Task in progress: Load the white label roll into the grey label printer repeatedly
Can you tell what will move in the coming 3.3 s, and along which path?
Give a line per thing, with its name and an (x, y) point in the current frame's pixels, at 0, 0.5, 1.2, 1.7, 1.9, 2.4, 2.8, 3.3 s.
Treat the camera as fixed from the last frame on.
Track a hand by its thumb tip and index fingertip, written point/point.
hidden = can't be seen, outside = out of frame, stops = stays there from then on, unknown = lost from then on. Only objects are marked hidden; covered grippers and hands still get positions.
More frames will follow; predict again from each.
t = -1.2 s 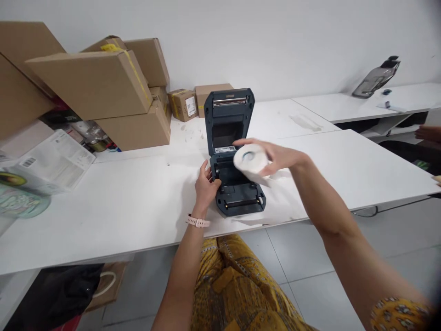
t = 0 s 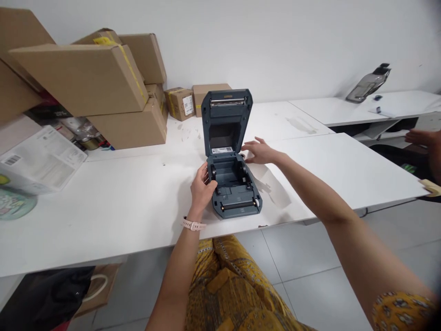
small white label roll: hidden (267, 155) (239, 183) (234, 185) (231, 186) (235, 190) (232, 187) (234, 190)
left hand: (215, 183)/(208, 163) (215, 183)/(209, 163) (215, 183)/(208, 163) (217, 182)/(209, 162) (219, 182)/(210, 161) (221, 180)/(210, 161) (245, 209)/(248, 199) (253, 242)/(255, 222)
right hand: (246, 160)/(240, 153) (260, 147)/(265, 146) (224, 184)/(224, 182) unknown

